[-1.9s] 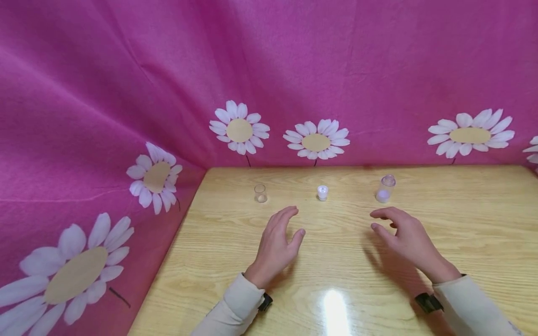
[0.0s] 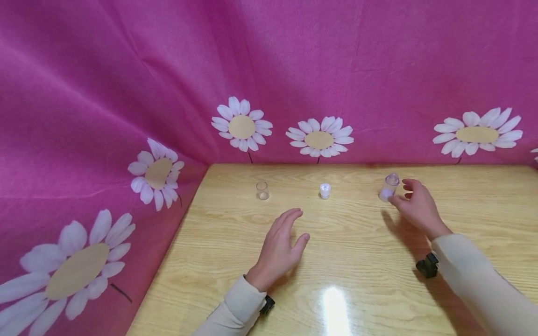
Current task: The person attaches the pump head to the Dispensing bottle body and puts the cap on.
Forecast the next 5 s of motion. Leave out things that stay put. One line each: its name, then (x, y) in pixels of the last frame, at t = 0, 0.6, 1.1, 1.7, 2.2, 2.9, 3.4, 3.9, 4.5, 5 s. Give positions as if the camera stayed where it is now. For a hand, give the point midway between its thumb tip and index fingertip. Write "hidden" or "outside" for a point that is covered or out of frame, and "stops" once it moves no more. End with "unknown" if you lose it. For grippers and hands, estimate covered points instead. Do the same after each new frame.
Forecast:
clear dispensing bottle body: (389, 187) (389, 187) (389, 187) (389, 187) (389, 187) (389, 186) (388, 186) (387, 187) (385, 186) (377, 191)
right hand: (394, 187) (392, 186) (391, 185) (389, 182) (387, 181) (385, 185) (385, 185) (383, 185) (378, 184) (371, 189)

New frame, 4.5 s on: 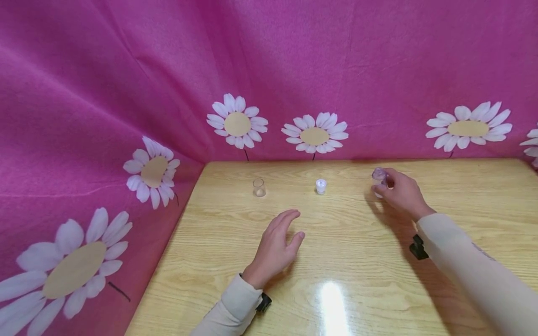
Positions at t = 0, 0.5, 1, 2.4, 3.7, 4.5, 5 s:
clear dispensing bottle body: (379, 181) (371, 186) (368, 187) (338, 205) (341, 206) stops
left hand: (304, 220) (303, 220) (302, 220) (299, 220) (301, 190) (306, 187) (315, 186)
right hand: (373, 180) (366, 185) (361, 186) (336, 204) (338, 205) stops

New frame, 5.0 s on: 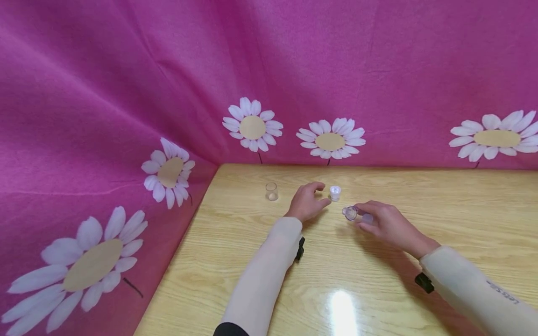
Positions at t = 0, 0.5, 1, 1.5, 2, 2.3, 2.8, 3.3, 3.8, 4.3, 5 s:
clear dispensing bottle body: (358, 216) (359, 218) (359, 220) (357, 218) (353, 214) (349, 210) (344, 206) (341, 207) stops
white pump head: (335, 192) (335, 192) (336, 192) (333, 189) (315, 190) (305, 191) (306, 196) (302, 199) (299, 198) (302, 201) (310, 203)
left hand: (329, 191) (336, 190) (339, 191) (335, 188) (319, 188) (311, 189) (310, 193) (307, 194) (304, 195) (309, 198) (317, 200)
right hand: (354, 215) (355, 217) (355, 218) (353, 217) (350, 214) (346, 210) (342, 206) (338, 206) stops

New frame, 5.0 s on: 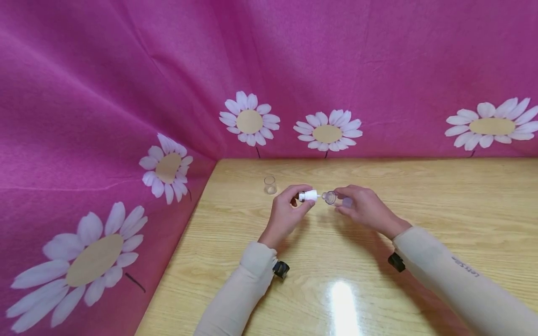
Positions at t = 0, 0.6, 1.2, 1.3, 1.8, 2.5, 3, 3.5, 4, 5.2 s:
white pump head: (308, 196) (314, 198) (314, 198) (315, 198) (316, 198) (320, 198) (319, 199) (322, 202) stops
left hand: (315, 193) (320, 195) (322, 194) (322, 194) (322, 194) (326, 195) (325, 197) (325, 196) (325, 200) (324, 201)

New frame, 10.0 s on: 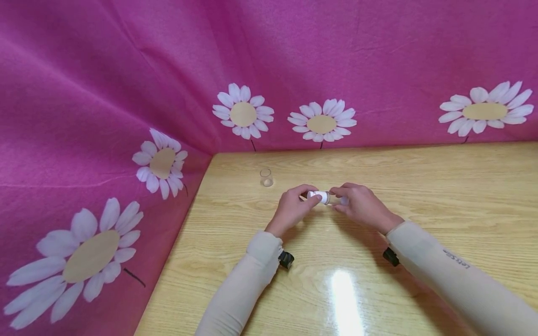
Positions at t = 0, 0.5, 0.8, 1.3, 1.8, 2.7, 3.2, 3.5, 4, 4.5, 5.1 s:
clear dispensing bottle body: (336, 200) (334, 200) (333, 200) (334, 202) (337, 202) (335, 201) (337, 199) (339, 198) (337, 191) (333, 179) (337, 170)
white pump head: (319, 197) (317, 197) (315, 197) (318, 200) (319, 200) (317, 198) (319, 193) (321, 191) (329, 177) (331, 161) (337, 153)
left hand: (321, 193) (313, 185) (312, 193) (316, 199) (320, 197) (319, 197) (311, 190) (306, 193) (309, 195) (314, 195) (316, 193)
right hand: (332, 199) (330, 199) (328, 200) (329, 201) (331, 201) (329, 202) (332, 200) (332, 198) (333, 190) (331, 174) (335, 165)

